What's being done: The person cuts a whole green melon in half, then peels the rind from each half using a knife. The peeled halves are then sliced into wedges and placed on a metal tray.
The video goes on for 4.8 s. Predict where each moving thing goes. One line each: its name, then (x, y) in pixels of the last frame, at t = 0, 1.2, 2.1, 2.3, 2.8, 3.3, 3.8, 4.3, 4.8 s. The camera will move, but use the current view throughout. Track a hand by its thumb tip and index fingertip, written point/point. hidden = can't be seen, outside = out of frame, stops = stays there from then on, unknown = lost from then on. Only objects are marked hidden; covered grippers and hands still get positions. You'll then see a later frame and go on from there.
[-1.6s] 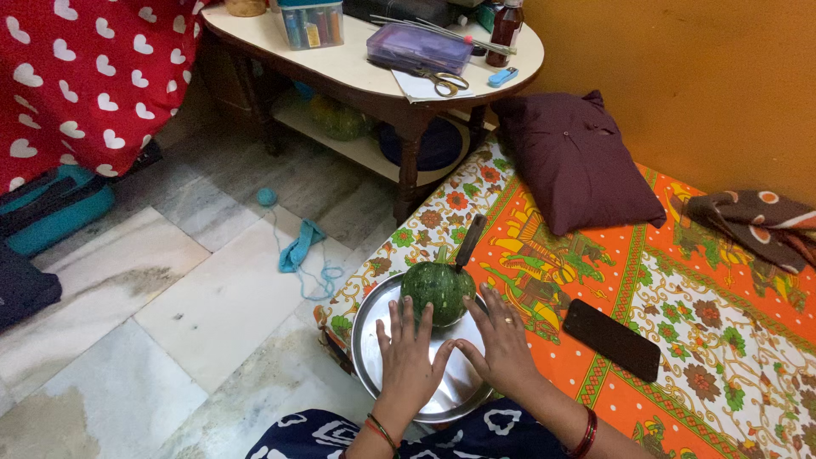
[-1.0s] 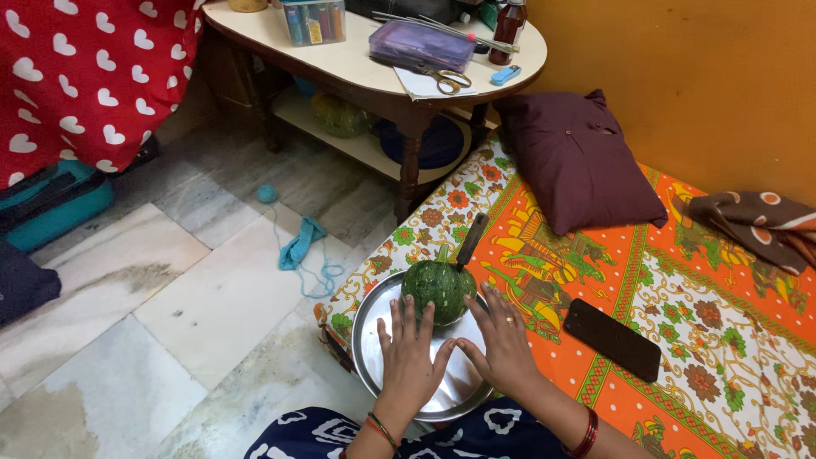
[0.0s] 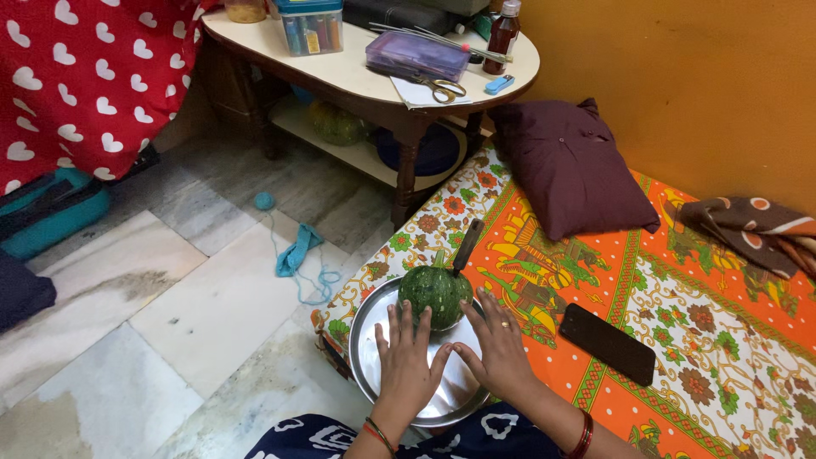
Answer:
green melon: (435, 297) (432, 312) (435, 319) (437, 324) (435, 318) (431, 315) stops
dark-handled knife: (467, 249) (451, 266) (459, 285) (461, 290) (468, 317) (462, 326) (458, 334) (451, 337) (459, 334)
left hand: (449, 345)/(425, 308) (432, 321)/(400, 287) (435, 269)/(423, 251) (442, 279)/(437, 275) (432, 276)/(421, 284) (425, 272)/(416, 283) (427, 269)/(418, 283) (422, 268)/(419, 277) (412, 266)/(413, 275)
right hand: (455, 346)/(466, 302) (456, 322)/(465, 289) (453, 279)/(443, 246) (465, 281)/(461, 269) (477, 333)/(485, 320) (481, 345)/(482, 334) (474, 355)/(471, 335) (456, 352)/(462, 347) (458, 351)/(468, 337)

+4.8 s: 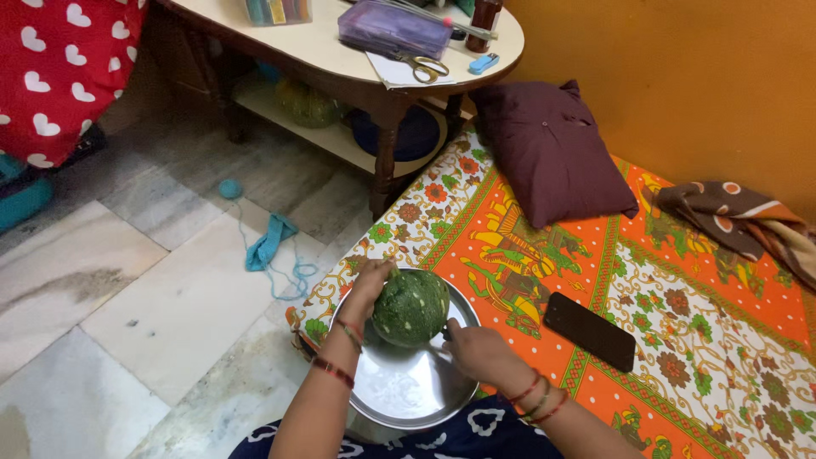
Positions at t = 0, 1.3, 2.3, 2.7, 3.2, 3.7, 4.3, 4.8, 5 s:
green melon: (411, 307) (404, 308) (386, 301) (402, 307) (402, 307) (401, 310) stops
dark-handled knife: (446, 330) (420, 339) (416, 334) (432, 338) (431, 339) (427, 335) (424, 347) (444, 360) (444, 360)
left hand: (393, 257)/(394, 267) (403, 310)/(382, 276) (384, 291)/(360, 270) (417, 304)/(391, 269) (414, 289)/(389, 263) (415, 300)/(384, 271) (404, 314)/(385, 279) stops
right hand: (443, 346)/(453, 330) (430, 356)/(434, 347) (424, 347)/(423, 335) (438, 354)/(438, 346) (437, 355)/(438, 350) (432, 354)/(434, 347) (433, 357)/(433, 348) (424, 345)/(446, 291) (412, 324)/(430, 277)

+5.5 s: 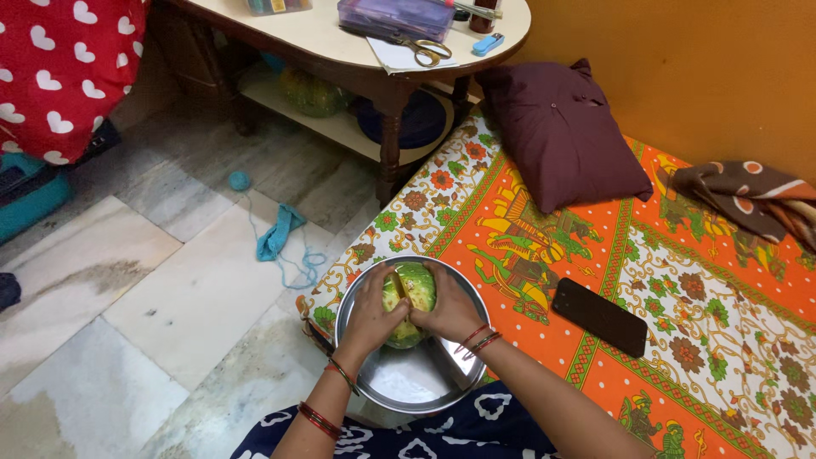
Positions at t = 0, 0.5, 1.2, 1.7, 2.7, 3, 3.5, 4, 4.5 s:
green melon: (407, 303) (393, 323) (389, 322) (387, 324) (332, 294) (329, 299) (383, 317) (401, 343) (403, 340)
dark-handled knife: (440, 351) (440, 351) (432, 325) (444, 320) (375, 326) (383, 387) (439, 327) (457, 331) (456, 326)
left hand: (407, 303)/(390, 266) (377, 318)/(370, 284) (361, 302)/(367, 284) (364, 310)/(355, 308) (289, 298)/(317, 281) (290, 307)/(312, 290) (355, 316)/(371, 307) (365, 317)/(393, 310) (368, 320)/(394, 313)
right hand: (411, 313)/(430, 264) (450, 285)/(449, 272) (452, 346)/(462, 326) (459, 334)/(458, 333) (383, 342)/(380, 331) (413, 401)/(409, 395) (447, 329)/(448, 333) (443, 338)/(461, 336) (433, 368)/(457, 340)

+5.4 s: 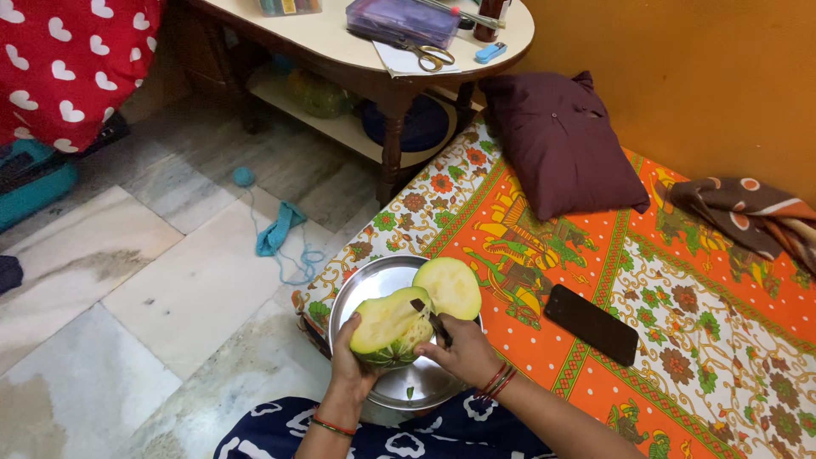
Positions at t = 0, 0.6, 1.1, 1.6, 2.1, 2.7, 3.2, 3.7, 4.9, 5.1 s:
green melon: (391, 329) (388, 325) (384, 325) (383, 323) (376, 320) (353, 322) (368, 326) (381, 331) (341, 319) (331, 321)
dark-handled knife: (435, 323) (428, 329) (426, 329) (418, 337) (439, 310) (432, 280) (410, 304) (423, 312) (398, 286) (396, 273)
left hand: (356, 315)/(377, 307) (353, 319)/(369, 311) (354, 324)/(368, 317) (357, 327)/(370, 317) (351, 327)/(350, 310) (323, 332)/(335, 317) (335, 328)/(358, 316) (353, 327)/(379, 320) (311, 328)/(325, 310) (299, 331)/(315, 311)
right hand: (416, 350)/(443, 342) (418, 339)/(423, 337) (408, 352)/(434, 346) (408, 347)/(420, 340) (411, 349)/(436, 328) (420, 305)/(425, 304) (398, 351)/(425, 324) (405, 364)/(435, 335) (403, 286)/(420, 322) (406, 264)/(411, 300)

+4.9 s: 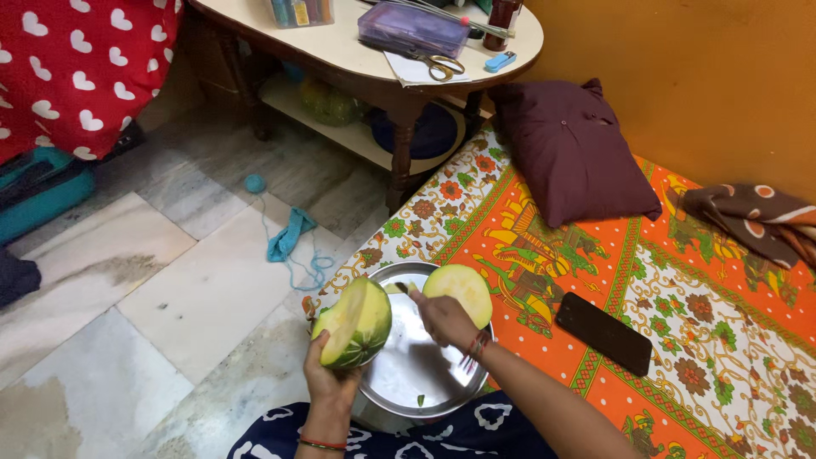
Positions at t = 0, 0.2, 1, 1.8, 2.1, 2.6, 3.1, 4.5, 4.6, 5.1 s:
green melon: (353, 324) (344, 326) (389, 324) (388, 325) (383, 325) (362, 322) (361, 325) (383, 325) stops
dark-handled knife: (409, 292) (408, 279) (424, 318) (419, 323) (420, 327) (416, 303) (418, 267) (415, 321) (420, 314) (411, 327)
left hand: (324, 333)/(337, 315) (312, 335)/(328, 316) (361, 328)/(381, 320) (360, 331)/(379, 323) (359, 335)/(376, 325) (340, 337)/(347, 322) (332, 339)/(349, 318) (355, 335)/(382, 322) stops
right hand: (415, 292)/(432, 327) (418, 270)/(422, 305) (407, 360)/(440, 341) (406, 349)/(429, 341) (408, 346)/(425, 346) (419, 314)/(434, 333) (420, 276)/(435, 278) (404, 345)/(425, 333) (407, 347)/(434, 335) (401, 343)/(420, 340)

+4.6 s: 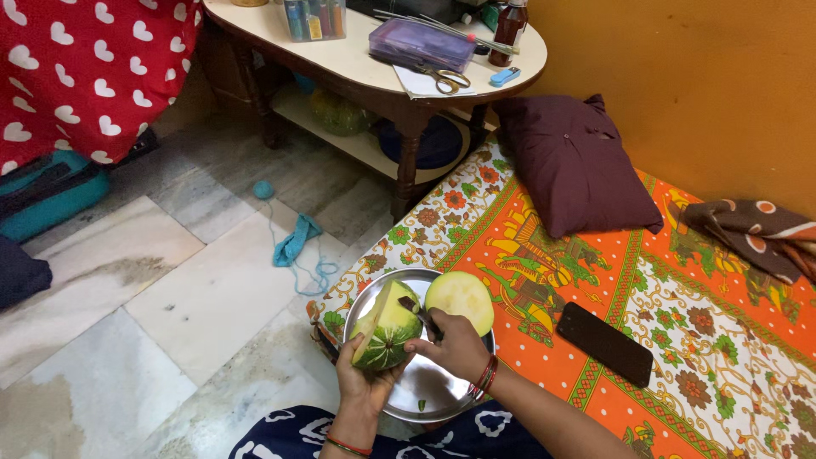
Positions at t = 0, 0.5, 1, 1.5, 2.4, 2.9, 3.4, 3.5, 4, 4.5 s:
green melon: (385, 326) (383, 329) (367, 327) (365, 332) (382, 335) (379, 331) (366, 329) (366, 327) (376, 321) (378, 320)
dark-handled knife: (422, 316) (413, 329) (411, 297) (410, 271) (416, 321) (412, 330) (419, 289) (418, 284) (405, 311) (406, 320)
left hand: (358, 336)/(384, 324) (355, 339)/(381, 326) (337, 339)/(358, 319) (336, 342)/(362, 321) (355, 335)/(389, 328) (349, 337)/(380, 325) (337, 339)/(359, 323) (340, 338)/(357, 323) (354, 330)/(363, 318) (357, 330)/(364, 318)
right hand: (408, 348)/(435, 337) (403, 344)/(421, 342) (418, 295)/(436, 330) (419, 279)/(423, 294) (406, 366)/(431, 334) (405, 348)/(429, 344) (429, 285)/(429, 310) (418, 295)/(429, 312) (390, 357)/(424, 327) (395, 353)/(424, 334)

